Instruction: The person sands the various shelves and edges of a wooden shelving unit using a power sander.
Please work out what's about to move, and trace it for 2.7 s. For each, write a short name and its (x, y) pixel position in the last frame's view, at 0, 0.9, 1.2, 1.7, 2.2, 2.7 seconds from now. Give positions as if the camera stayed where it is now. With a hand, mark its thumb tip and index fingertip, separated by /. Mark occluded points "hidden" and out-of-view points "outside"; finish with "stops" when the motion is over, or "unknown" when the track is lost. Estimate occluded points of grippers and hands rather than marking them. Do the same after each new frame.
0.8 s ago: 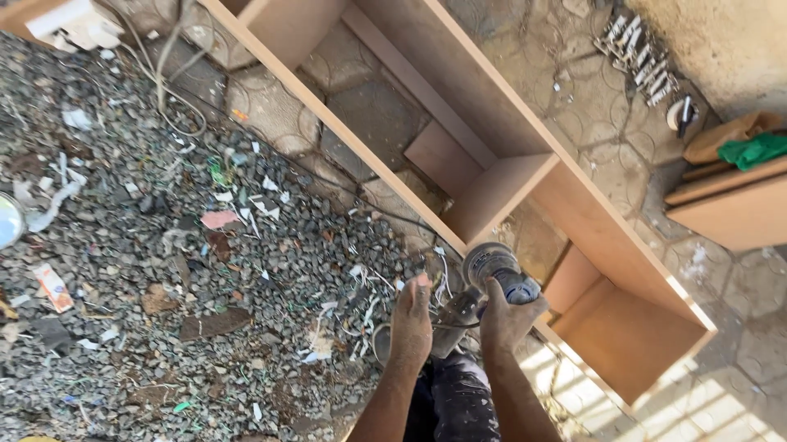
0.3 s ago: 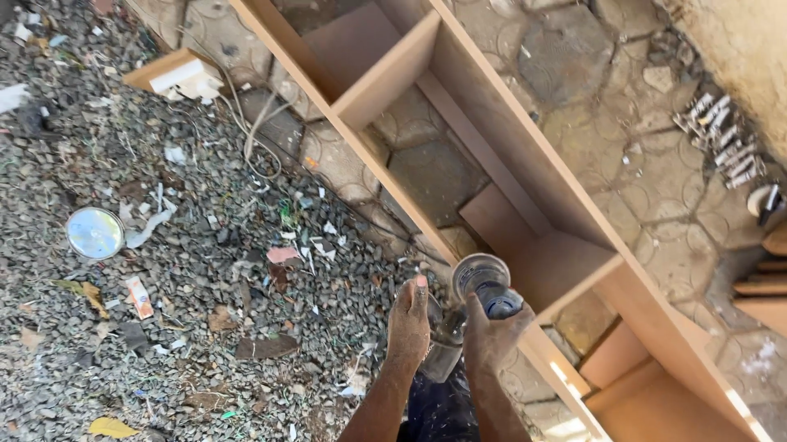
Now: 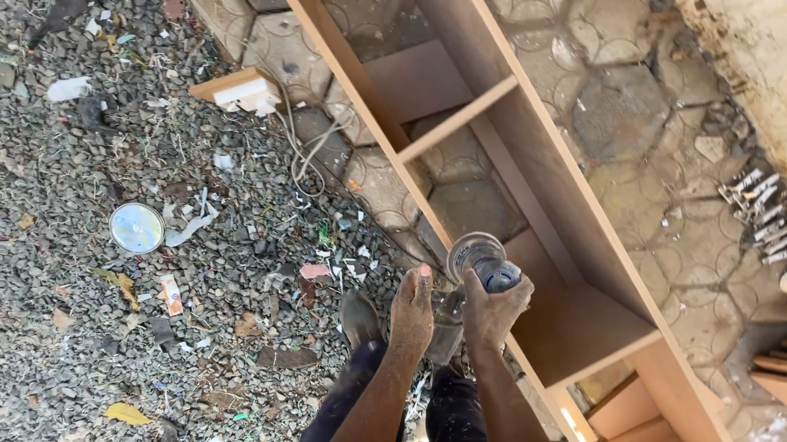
blue and black orbital sander: (483, 265) (420, 148) (410, 158) (408, 171) (370, 177) (339, 186)
left hand: (425, 273)/(424, 264) (308, 130)/(328, 153) (320, 144)/(338, 163) (295, 106)/(337, 123) (260, 50)/(343, 82) (268, 86)/(328, 110)
right hand: (467, 271)/(509, 276) (404, 155)/(460, 154) (395, 166)/(443, 165) (411, 187)/(467, 172) (399, 186)/(432, 161) (358, 188)/(405, 147)

